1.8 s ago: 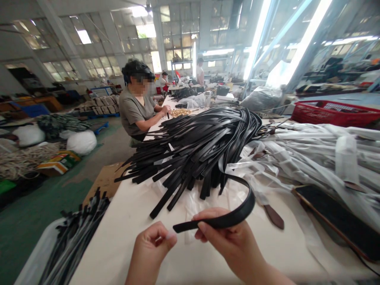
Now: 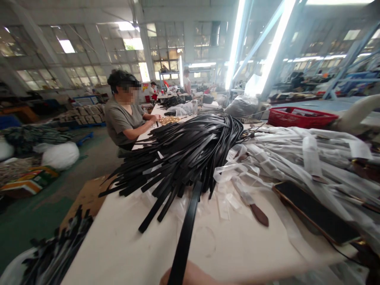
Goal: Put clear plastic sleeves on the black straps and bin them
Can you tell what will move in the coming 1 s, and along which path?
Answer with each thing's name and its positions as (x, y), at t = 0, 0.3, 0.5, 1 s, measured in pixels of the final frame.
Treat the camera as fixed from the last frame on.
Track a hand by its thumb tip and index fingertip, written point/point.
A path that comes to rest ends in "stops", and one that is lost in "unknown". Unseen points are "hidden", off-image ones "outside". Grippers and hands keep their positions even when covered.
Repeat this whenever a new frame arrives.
black strap: (188, 230) (213, 225) (191, 229) (118, 242)
right hand: outside (192, 236)/(178, 244) unknown

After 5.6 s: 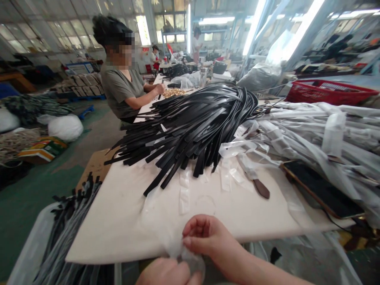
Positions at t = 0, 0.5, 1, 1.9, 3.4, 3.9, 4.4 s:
black strap: hidden hidden hidden (227, 172) (201, 211) (196, 224) (192, 220)
clear plastic sleeve: (181, 249) (191, 229) (178, 228) (175, 236) (179, 264) (173, 272) (166, 279)
right hand: (184, 243)/(188, 234) (191, 227)/(195, 226) (203, 162)/(205, 169) (195, 226)/(208, 225) (198, 195)/(188, 208) (180, 218)/(172, 234) (178, 222)/(175, 234)

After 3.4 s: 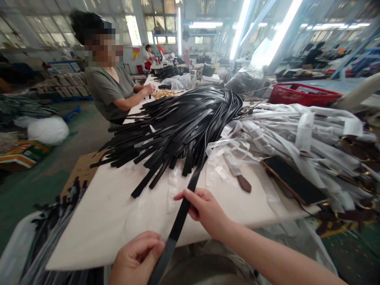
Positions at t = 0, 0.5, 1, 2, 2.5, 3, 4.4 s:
black strap: (185, 207) (179, 220) (176, 217) (139, 267) hidden hidden hidden
clear plastic sleeve: (163, 260) (156, 267) (150, 275) outside hidden hidden hidden
clear plastic sleeve: (172, 194) (172, 194) (172, 194) (172, 194) (172, 194) (172, 194) (151, 241)
right hand: (183, 193)/(173, 206) (163, 215)/(157, 231) (161, 218)/(159, 231) (116, 270)/(131, 282) unknown

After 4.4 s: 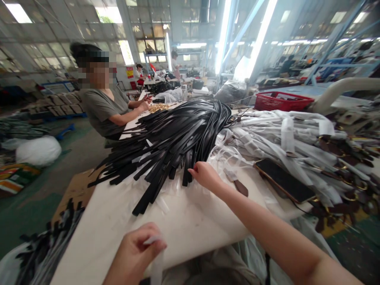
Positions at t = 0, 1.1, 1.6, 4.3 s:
black strap: (191, 162) (194, 162) (198, 178) (174, 232)
clear plastic sleeve: (156, 257) (162, 248) (174, 261) outside
left hand: (166, 244)/(155, 263) (168, 219)/(168, 221) (177, 249)/(166, 269) (151, 276)/outside
right hand: (191, 169)/(195, 174) (189, 177)/(201, 183) (184, 214)/(190, 222) (164, 231)/(153, 242)

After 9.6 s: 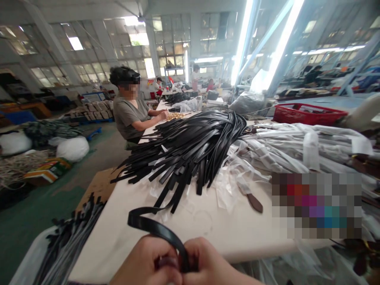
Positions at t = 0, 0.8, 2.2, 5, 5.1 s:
black strap: (140, 218) (185, 169) (169, 191) outside outside
clear plastic sleeve: (172, 265) (153, 272) (154, 273) hidden hidden
right hand: outside/(186, 284) (182, 227)/(174, 238) (151, 264)/(145, 273) (113, 283)/outside outside

